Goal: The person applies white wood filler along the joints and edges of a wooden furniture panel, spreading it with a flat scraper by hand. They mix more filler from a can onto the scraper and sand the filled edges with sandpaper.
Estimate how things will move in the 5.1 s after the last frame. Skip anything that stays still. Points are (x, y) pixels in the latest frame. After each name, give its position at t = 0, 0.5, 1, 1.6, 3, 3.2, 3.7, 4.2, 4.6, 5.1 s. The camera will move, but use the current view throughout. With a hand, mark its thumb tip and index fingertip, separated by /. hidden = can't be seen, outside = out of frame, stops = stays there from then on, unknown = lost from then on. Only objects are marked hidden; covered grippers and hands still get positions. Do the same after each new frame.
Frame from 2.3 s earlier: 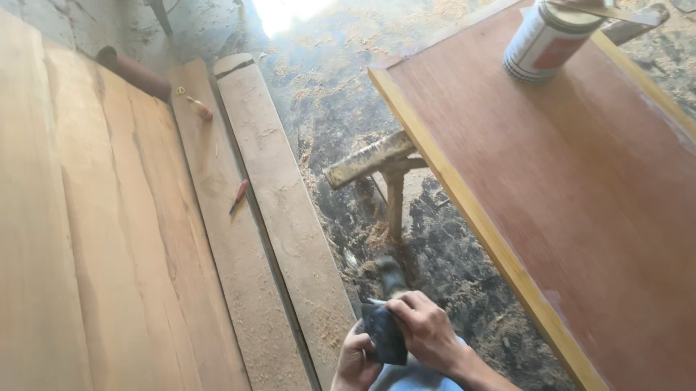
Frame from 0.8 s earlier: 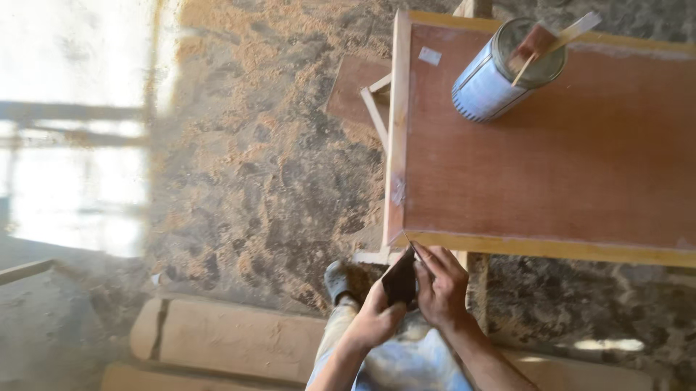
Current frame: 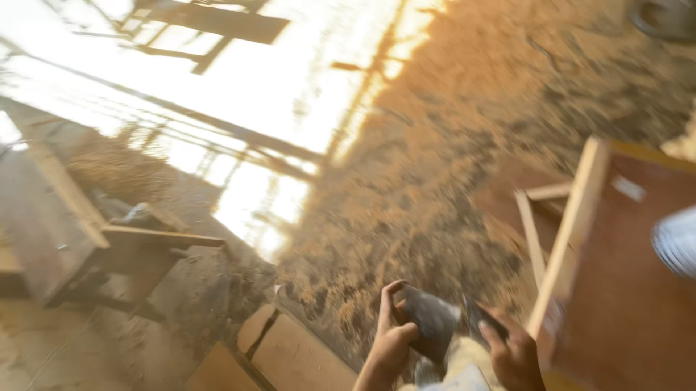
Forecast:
large dark metal scraper: (430, 321) (428, 241) (471, 165) (525, 129) (478, 111) (489, 113) (516, 119) (694, 178) (693, 188) outside
small dark metal scraper: (482, 317) (475, 246) (511, 197) (547, 148) (486, 271) (430, 263) (548, 315) (623, 309) stops
left hand: (413, 329)/(408, 283) (424, 260)/(445, 221) (473, 184)/(489, 137) (526, 132)/(534, 140) (480, 107)/(478, 112) (433, 134)/(432, 135) (513, 136)/(527, 133) (668, 197)/outside (671, 204)/outside (676, 224)/outside
right hand: (487, 325)/(482, 307) (474, 255)/(468, 239) (493, 149)/(482, 133) (549, 152)/(553, 156) (498, 285)/(497, 296) (438, 267)/(434, 270) (553, 330)/(557, 338) outside outside outside

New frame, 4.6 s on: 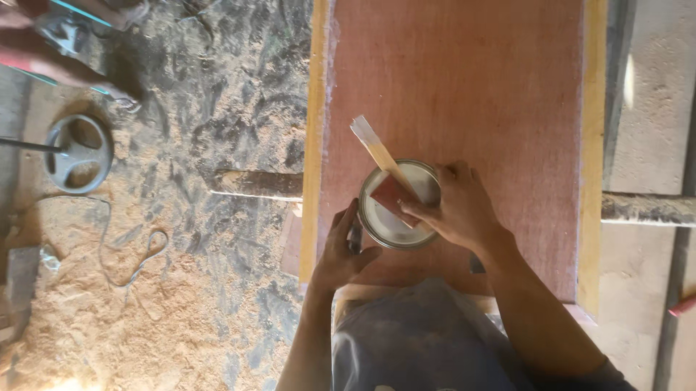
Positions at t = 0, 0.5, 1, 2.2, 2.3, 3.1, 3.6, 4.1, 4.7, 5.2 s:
large dark metal scraper: (355, 236) (373, 237) (392, 236) (332, 262) (336, 266) (372, 309) (384, 304) (365, 289) (338, 278) (320, 277)
round metal can lid: (401, 203) (403, 200) (425, 201) (570, 225) (572, 228) (563, 232) stops
flat wooden stirring stick: (383, 159) (383, 157) (404, 151) (588, 201) (585, 206) (623, 183) (511, 205) (408, 195) (425, 217) (443, 208)
red hardener tube: (396, 200) (398, 199) (416, 200) (558, 220) (553, 221) (553, 213) stops
thin wooden stick: (442, 222) (443, 222) (458, 227) (554, 258) (543, 258) hidden hidden hidden hidden hidden
left hand: (381, 252)/(355, 200) (401, 246)/(351, 197) (423, 246)/(372, 193) (362, 268)/(311, 225) (363, 272)/(316, 232) (348, 308)/(377, 282) (375, 335)/(391, 282) (366, 309)/(356, 276) (337, 298)/(324, 268) (308, 291)/(310, 279)
right hand: (403, 210)/(431, 172) (427, 182)/(440, 168) (455, 167)/(456, 169) (603, 219)/(600, 217) (601, 220)/(602, 217) (594, 197)/(593, 199) (536, 224)/(540, 201) (440, 202)/(438, 198) (449, 207)/(460, 210) (443, 202)/(442, 204)

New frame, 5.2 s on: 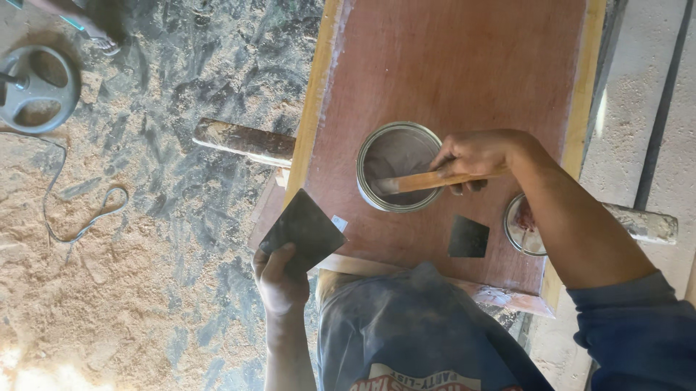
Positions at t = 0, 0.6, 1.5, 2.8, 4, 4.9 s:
large dark metal scraper: (303, 234) (344, 196) (368, 210) (370, 222) (374, 251) (329, 226)
round metal can lid: (530, 225) (530, 225) (530, 225) (530, 225) (528, 223) (441, 175)
flat wooden stirring stick: (437, 179) (464, 169) (430, 214) (431, 207) (577, 214) (500, 114)
red hardener tube: (525, 214) (525, 214) (525, 214) hidden (527, 210) (473, 139)
thin wooden stick: hidden (524, 239) hidden hidden (515, 240) (438, 192)
left hand: (288, 246)/(293, 234) (339, 212)/(325, 196) (344, 204)/(360, 188) (341, 217)/(349, 204) (349, 241)/(366, 224) (300, 232)/(309, 204)
right hand: (436, 177)/(433, 181) (488, 170)/(478, 167) (468, 231)/(447, 209) (472, 224)/(459, 205) (564, 217)/(567, 229) (499, 151)/(496, 155)

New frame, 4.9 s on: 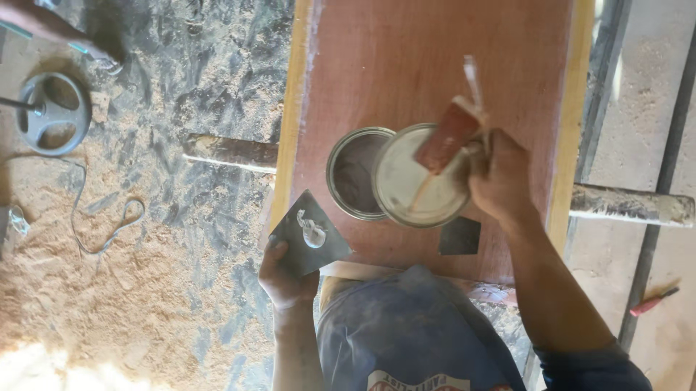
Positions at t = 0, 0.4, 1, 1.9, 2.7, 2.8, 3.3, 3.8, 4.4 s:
large dark metal scraper: (310, 235) (302, 234) (308, 211) (333, 222) (332, 238) (326, 237) (334, 244) (343, 240) (341, 245)
round metal can lid: (422, 175) (383, 169) (382, 169) (369, 173) stops
flat wooden stirring stick: (477, 106) (396, 110) (389, 124) (340, 216) (350, 264) (350, 269) (391, 263) (330, 277) (358, 268)
red hardener tube: (447, 137) (389, 136) (389, 141) (379, 141) stops
thin wooden stick: (420, 192) (383, 183) (383, 183) (368, 184) stops
left hand: (280, 244)/(290, 214) (274, 248)/(281, 219) (281, 224)/(286, 201) (300, 223)/(317, 198) (306, 235)/(324, 212) (305, 236)/(323, 212) (309, 239)/(331, 214) (319, 235)/(340, 212) (318, 237)/(342, 212)
right hand: (479, 145)/(477, 149) (426, 139)/(427, 134) (427, 153)/(427, 141) (400, 216)/(381, 199) (433, 272)/(400, 239) (437, 272)/(403, 241) (444, 277)/(422, 229) (409, 271)/(380, 247) (424, 278)/(403, 234)

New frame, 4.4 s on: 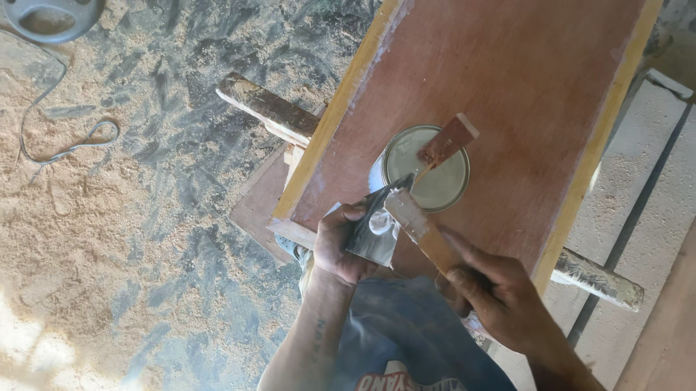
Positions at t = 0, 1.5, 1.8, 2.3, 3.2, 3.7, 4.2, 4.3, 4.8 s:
large dark metal scraper: (376, 224) (320, 212) (333, 224) (339, 224) (359, 232) (393, 219) (369, 215) (364, 214) (352, 210)
flat wooden stirring stick: (427, 238) (439, 201) (397, 153) (433, 170) stops
red hardener tube: (448, 141) (448, 141) (448, 141) (442, 150) (492, 164) (486, 184) (481, 202) (479, 205) (455, 245)
thin wooden stick: (420, 175) hidden hidden hidden (464, 158) (451, 179) (435, 195) (435, 195) (417, 250)
left hand: (358, 209)/(388, 194) (302, 207)/(315, 188) (305, 220)/(323, 196) (311, 220)/(329, 199) (330, 221)/(355, 202) (363, 206)/(393, 187) (343, 207)/(364, 186) (339, 208)/(358, 187) (329, 209)/(347, 195)
right hand: (457, 275)/(446, 230) (440, 235)/(442, 205) (405, 185)/(415, 155) (457, 167)/(438, 132) (490, 181)/(495, 149) (475, 199)/(488, 170) (471, 215)/(480, 188) (467, 221)/(473, 193) (452, 267)/(445, 231)

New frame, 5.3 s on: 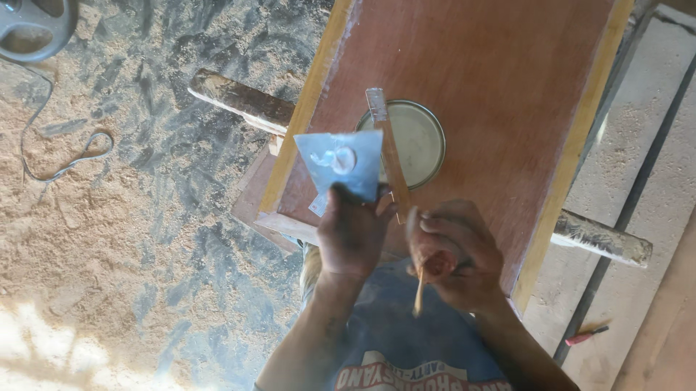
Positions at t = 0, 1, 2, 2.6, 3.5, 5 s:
large dark metal scraper: (341, 165) (333, 138) (335, 142) (335, 143) (398, 223) (392, 220)
red hardener tube: (440, 262) (381, 238) (377, 246) (367, 237) (344, 307) (333, 295)
thin wooden stick: (420, 291) (446, 300) (438, 272) (461, 276) (496, 244) (480, 245)
left hand: (329, 190)/(348, 181) (311, 174)/(354, 161) (312, 173)/(343, 161) (313, 171)/(344, 165) (361, 210)/(406, 189) (364, 209)/(411, 203)
right hand: (411, 262)/(426, 222) (427, 312)/(464, 295) (440, 268)/(439, 266) (517, 280)/(502, 280) (542, 268)/(539, 255) (524, 272)/(527, 265)

